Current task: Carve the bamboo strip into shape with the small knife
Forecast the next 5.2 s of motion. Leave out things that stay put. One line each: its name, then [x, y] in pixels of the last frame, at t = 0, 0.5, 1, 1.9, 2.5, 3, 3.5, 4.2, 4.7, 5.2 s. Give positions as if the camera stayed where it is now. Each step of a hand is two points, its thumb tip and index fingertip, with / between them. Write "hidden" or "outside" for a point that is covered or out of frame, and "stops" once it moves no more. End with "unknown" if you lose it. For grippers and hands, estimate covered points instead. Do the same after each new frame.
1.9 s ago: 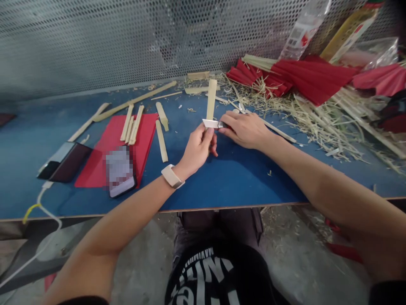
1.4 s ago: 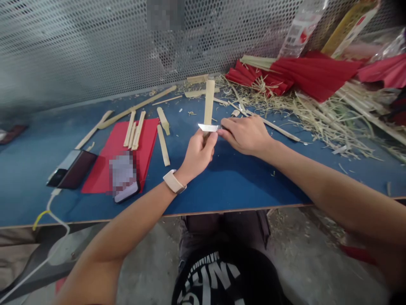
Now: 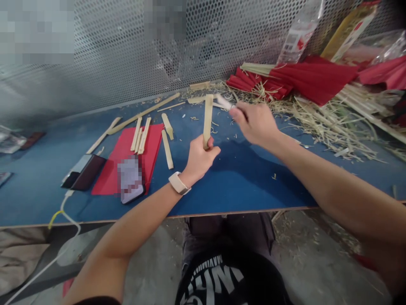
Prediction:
flat bamboo strip: [207, 124] [207, 125] [209, 125] [210, 127] [211, 126] [213, 128] [216, 130] [214, 129] [215, 127] [211, 127]
small red-handled knife: [233, 108] [217, 137] [220, 129] [221, 136] [221, 129] [232, 110] [235, 110] [229, 120] [226, 125] [222, 132]
left hand: [218, 150]/[208, 145] [217, 150]/[207, 149] [217, 151]/[207, 148] [220, 152]/[209, 149] [220, 152]/[210, 148] [222, 154]/[212, 151] [229, 144]/[215, 151] [225, 147]/[213, 155] [227, 145]/[215, 152] [226, 143]/[214, 149]
right hand: [228, 107]/[234, 121] [213, 138]/[221, 142] [217, 123]/[228, 132] [216, 135]/[226, 141] [217, 126]/[228, 132] [231, 102]/[238, 117] [229, 108]/[237, 123] [225, 117]/[235, 128] [219, 127]/[228, 134] [222, 136]/[222, 132]

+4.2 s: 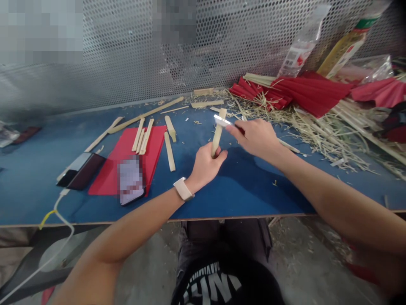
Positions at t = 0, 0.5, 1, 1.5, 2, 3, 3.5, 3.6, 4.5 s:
small red-handled knife: [232, 126] [229, 130] [224, 137] [225, 139] [224, 134] [225, 133] [222, 140] [222, 139] [225, 140]
right hand: [228, 123]/[237, 134] [223, 132]/[230, 139] [224, 141]/[224, 138] [223, 139]/[231, 145] [225, 132]/[232, 137] [223, 134]/[233, 143] [221, 141]/[233, 147] [219, 141]/[232, 147] [223, 141]/[235, 148]

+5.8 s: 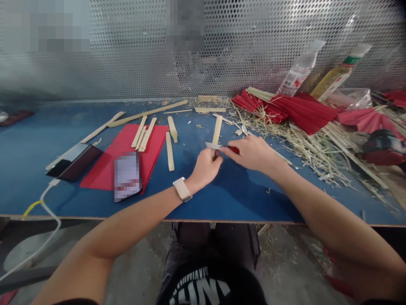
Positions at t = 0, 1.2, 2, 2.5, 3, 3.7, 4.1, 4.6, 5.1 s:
small red-handled knife: [224, 148] [236, 130] [224, 147] [234, 127] [222, 152] [236, 129] [225, 148] [227, 139] [234, 142]
left hand: [220, 156]/[215, 160] [223, 159]/[213, 156] [228, 150]/[213, 156] [228, 151]/[213, 158] [230, 156]/[216, 160] [228, 153]/[215, 159] [229, 151]/[221, 155] [223, 151]/[217, 155] [226, 151]/[221, 154]
right hand: [221, 148]/[234, 156] [233, 129]/[246, 141] [221, 146]/[233, 154] [230, 127]/[239, 139] [221, 151]/[232, 158] [233, 129]/[244, 141] [222, 149]/[236, 156] [225, 136]/[235, 145] [228, 142]/[243, 148]

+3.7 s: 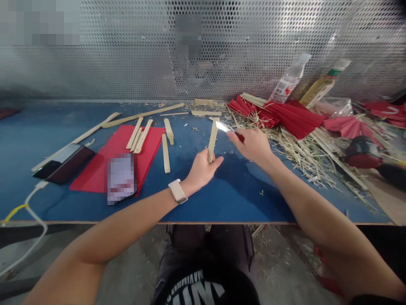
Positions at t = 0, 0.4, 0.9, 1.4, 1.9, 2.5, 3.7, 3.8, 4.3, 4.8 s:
small red-handled knife: [232, 132] [221, 151] [223, 142] [230, 144] [221, 150] [220, 150] [223, 142] [228, 136] [216, 153] [213, 152]
left hand: [224, 156]/[211, 161] [224, 153]/[217, 157] [219, 153]/[213, 158] [222, 154]/[217, 156] [227, 158]/[217, 161] [220, 144]/[217, 157] [225, 149]/[212, 158] [228, 151]/[211, 159] [221, 160]/[211, 167] [216, 159]/[208, 166]
right hand: [229, 133]/[239, 144] [218, 151]/[231, 158] [221, 139]/[231, 148] [224, 145]/[238, 150] [218, 151]/[229, 158] [218, 150]/[230, 158] [218, 140]/[227, 151] [222, 136]/[230, 149] [214, 153]/[227, 161] [209, 152]/[220, 160]

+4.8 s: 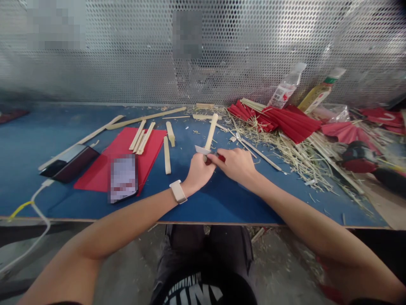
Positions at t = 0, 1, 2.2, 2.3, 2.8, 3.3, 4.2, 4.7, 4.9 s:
flat bamboo strip: [210, 137] [212, 139] [218, 142] [217, 143] [217, 143] [217, 144] [214, 141] [211, 138] [211, 139]
small red-handled knife: [213, 154] [217, 155] [249, 123] [240, 129] [233, 136] [232, 133] [228, 141] [220, 149] [220, 148]
left hand: [215, 162]/[207, 168] [217, 163]/[208, 167] [219, 168]/[211, 164] [219, 167]/[212, 165] [215, 167]/[212, 165] [215, 166]/[212, 164] [225, 158]/[213, 158] [220, 159]/[210, 165] [215, 164]/[209, 165]
right hand: [209, 155]/[219, 162] [213, 154]/[227, 162] [247, 119]/[249, 136] [238, 127]/[243, 142] [227, 135]/[239, 148] [226, 132]/[238, 145] [223, 143]/[228, 147] [217, 152]/[222, 153] [216, 151]/[223, 154]

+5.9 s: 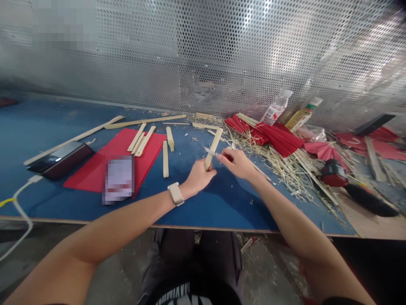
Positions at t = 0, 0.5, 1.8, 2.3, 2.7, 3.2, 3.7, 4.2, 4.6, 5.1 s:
flat bamboo strip: [213, 148] [212, 139] [204, 142] [194, 131] [184, 121] [204, 137] [203, 136] [209, 137] stops
small red-handled knife: [219, 155] [229, 149] [237, 146] [272, 135] [263, 135] [226, 132] [221, 144] [217, 149] [216, 151] [215, 153]
left hand: [214, 171]/[207, 171] [211, 154]/[207, 163] [198, 148]/[197, 146] unknown
right hand: [215, 154]/[226, 163] [221, 152]/[229, 156] [231, 140]/[232, 150] [269, 129]/[254, 141] [255, 131]/[247, 143] [223, 134]/[225, 138] [216, 148]/[219, 144] [214, 151]/[217, 153] [212, 154]/[217, 157] [212, 153]/[222, 162]

